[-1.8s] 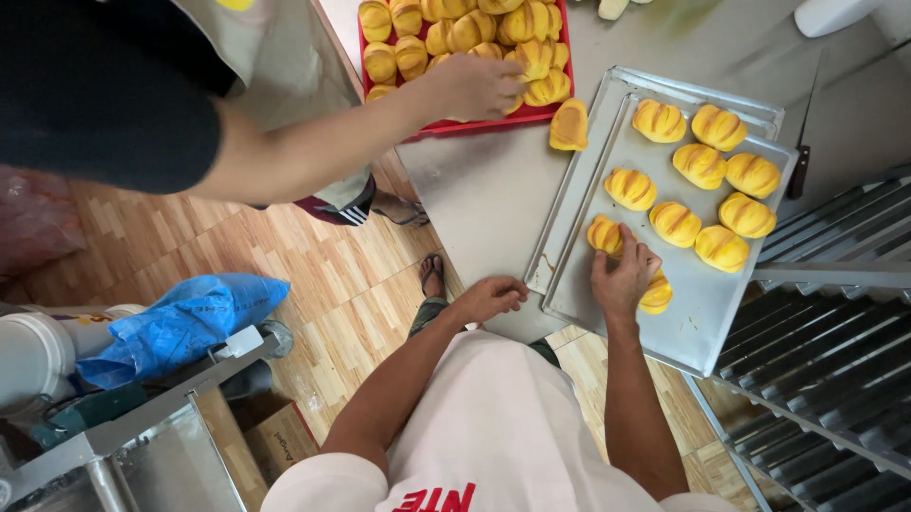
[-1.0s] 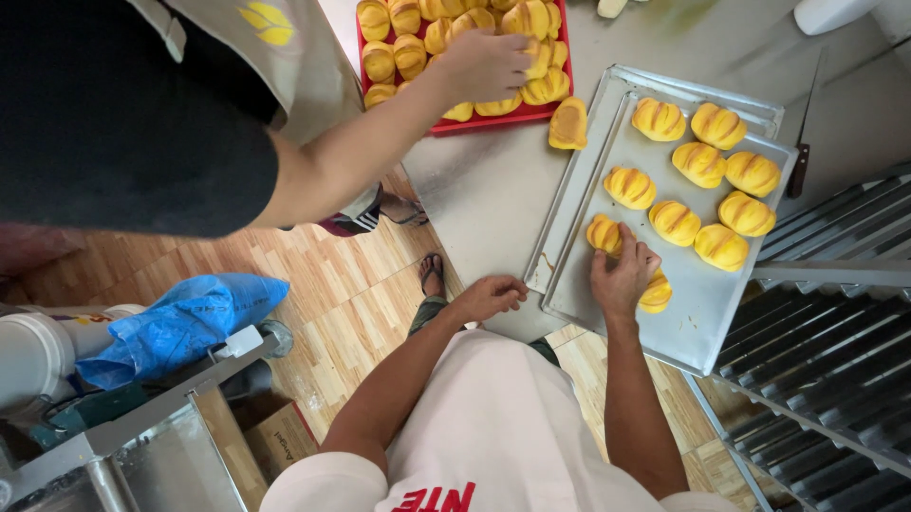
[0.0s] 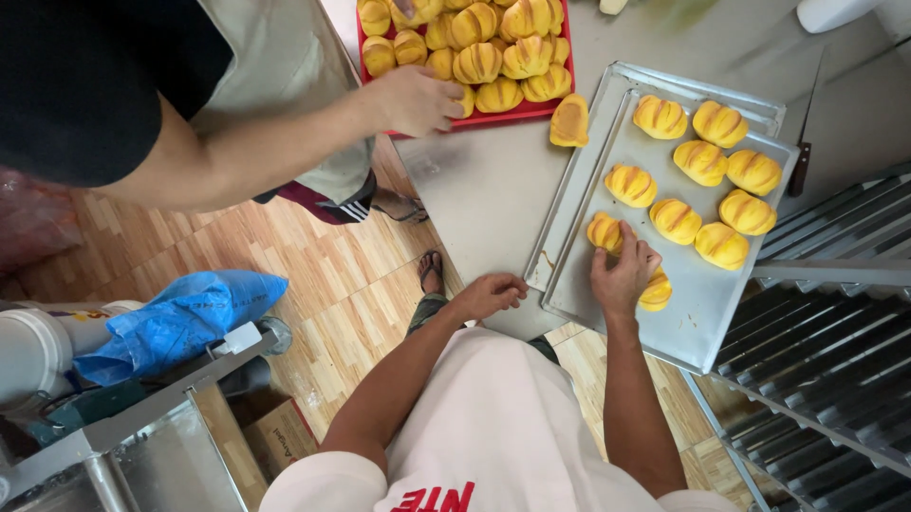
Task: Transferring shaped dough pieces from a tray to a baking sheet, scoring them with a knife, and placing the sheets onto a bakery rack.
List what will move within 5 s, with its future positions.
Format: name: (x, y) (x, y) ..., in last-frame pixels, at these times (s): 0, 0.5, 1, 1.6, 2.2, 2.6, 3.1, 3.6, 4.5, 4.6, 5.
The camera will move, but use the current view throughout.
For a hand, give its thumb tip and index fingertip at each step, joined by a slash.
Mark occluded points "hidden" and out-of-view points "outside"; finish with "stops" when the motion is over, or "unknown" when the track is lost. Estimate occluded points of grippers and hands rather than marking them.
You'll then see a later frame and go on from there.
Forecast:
left hand: (516, 291)/(526, 288) (517, 291)/(527, 288) (517, 291)/(527, 289) (517, 290)/(527, 288) (517, 291)/(526, 290) (519, 289)/(529, 291) (495, 312)/(503, 305) (456, 323)/(484, 310) stops
right hand: (599, 253)/(622, 223) (599, 252)/(623, 223) (599, 253)/(622, 223) (599, 252)/(622, 223) (602, 255)/(623, 226) (613, 287)/(615, 282) (547, 398)/(545, 403) (547, 404)/(548, 403) (542, 405)/(548, 401) stops

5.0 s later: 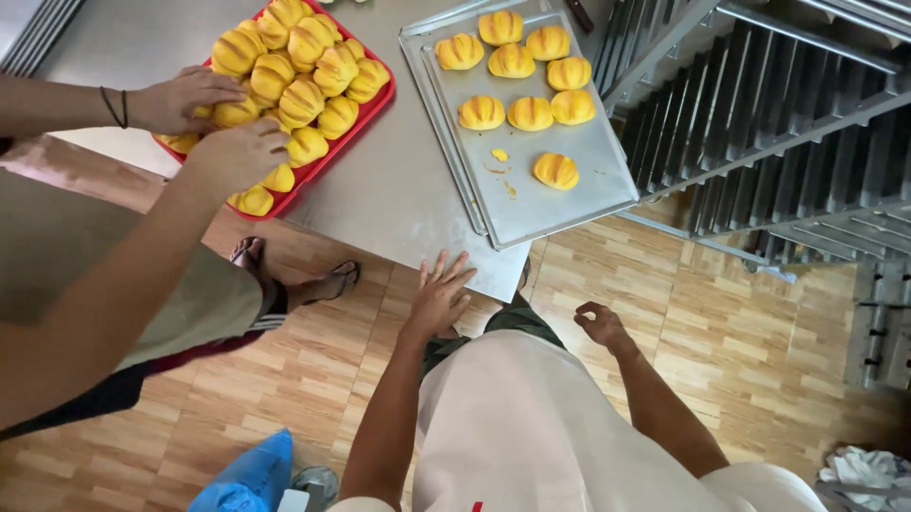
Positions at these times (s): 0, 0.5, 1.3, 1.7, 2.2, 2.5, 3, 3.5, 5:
left hand: (467, 301)/(477, 272) (467, 302)/(476, 272) (519, 260)/(541, 224) (478, 203)/(507, 202) (469, 300)/(479, 269) stops

